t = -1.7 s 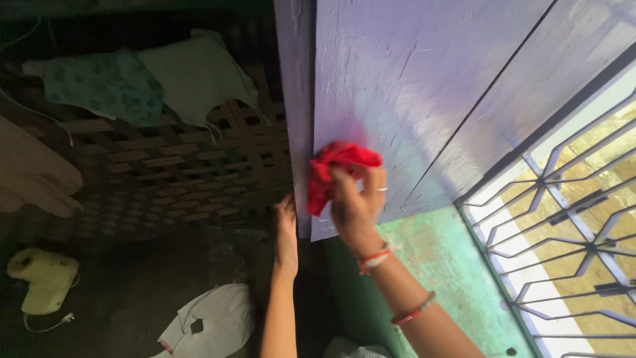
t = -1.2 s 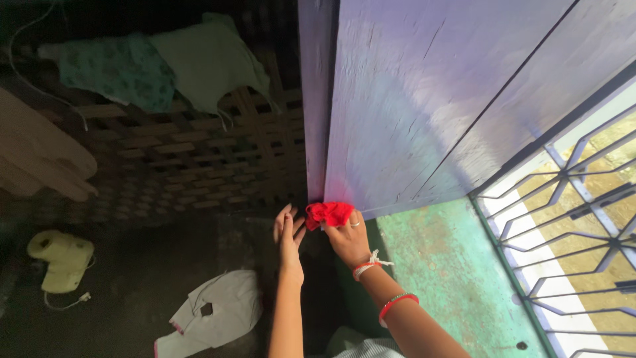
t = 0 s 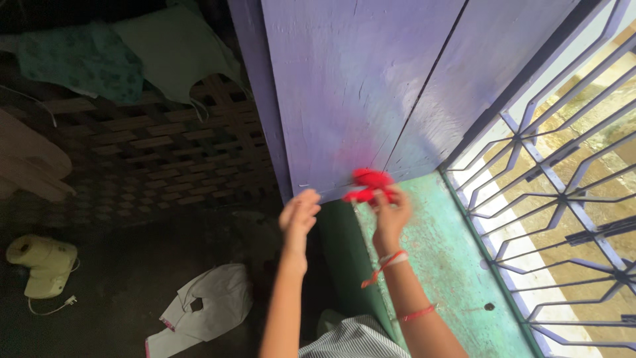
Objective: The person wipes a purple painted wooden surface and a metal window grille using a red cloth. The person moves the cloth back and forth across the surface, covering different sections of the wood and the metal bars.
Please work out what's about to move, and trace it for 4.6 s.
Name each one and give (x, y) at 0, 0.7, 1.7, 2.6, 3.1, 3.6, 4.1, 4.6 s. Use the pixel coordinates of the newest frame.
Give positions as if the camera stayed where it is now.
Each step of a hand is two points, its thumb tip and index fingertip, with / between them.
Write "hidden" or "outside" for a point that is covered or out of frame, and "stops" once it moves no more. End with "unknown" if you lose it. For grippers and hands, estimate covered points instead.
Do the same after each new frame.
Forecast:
red cloth: (370, 185) (375, 182) (399, 181) (327, 210) (429, 229) (460, 222) (458, 234) (494, 231)
left hand: (300, 201)/(311, 195) (260, 201)/(266, 192) (262, 195)/(268, 189) (305, 195)/(297, 181) (406, 200)/(416, 203) (449, 208)/(454, 213) (469, 228)/(471, 225) (482, 249)/(506, 217)
right hand: (374, 193)/(382, 187) (374, 182)/(374, 179) (384, 179)/(403, 173) (337, 209)/(331, 199) (449, 240)/(438, 222) (487, 238)/(478, 230) (478, 241)/(457, 229) (518, 244)/(483, 226)

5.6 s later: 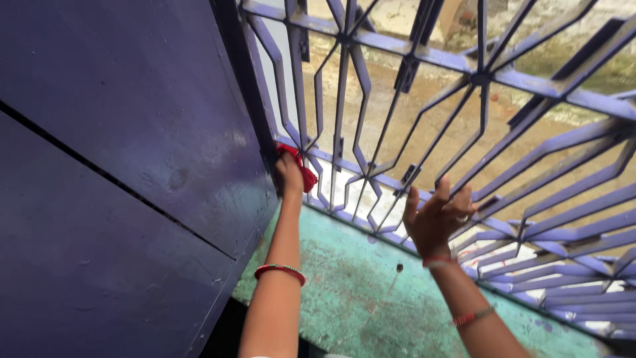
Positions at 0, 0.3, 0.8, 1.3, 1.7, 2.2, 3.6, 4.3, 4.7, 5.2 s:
red cloth: (299, 167) (297, 169) (276, 150) (280, 150) (280, 166) (285, 156) (302, 163) (302, 171) (306, 196) (301, 182)
left hand: (286, 151)/(299, 153) (289, 161)/(294, 155) (277, 159)/(273, 152) (286, 161)/(281, 153) (282, 170)/(281, 165) (287, 164)/(285, 152) (304, 164)/(290, 151) (300, 160)/(292, 152) (302, 187)/(294, 185) (303, 190)/(290, 179)

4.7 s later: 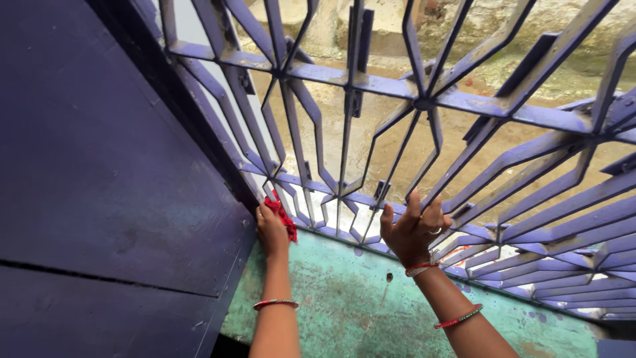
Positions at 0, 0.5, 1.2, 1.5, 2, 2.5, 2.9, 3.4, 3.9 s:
red cloth: (281, 215) (272, 203) (278, 218) (279, 218) (276, 221) (281, 199) (280, 193) stops
left hand: (276, 205)/(267, 205) (275, 211)/(259, 201) (278, 231)/(274, 217) (285, 230)/(277, 210) (279, 231)/(278, 215) (280, 205)/(269, 193) (291, 193)/(277, 188) (289, 193)/(277, 187) (286, 197)/(280, 187)

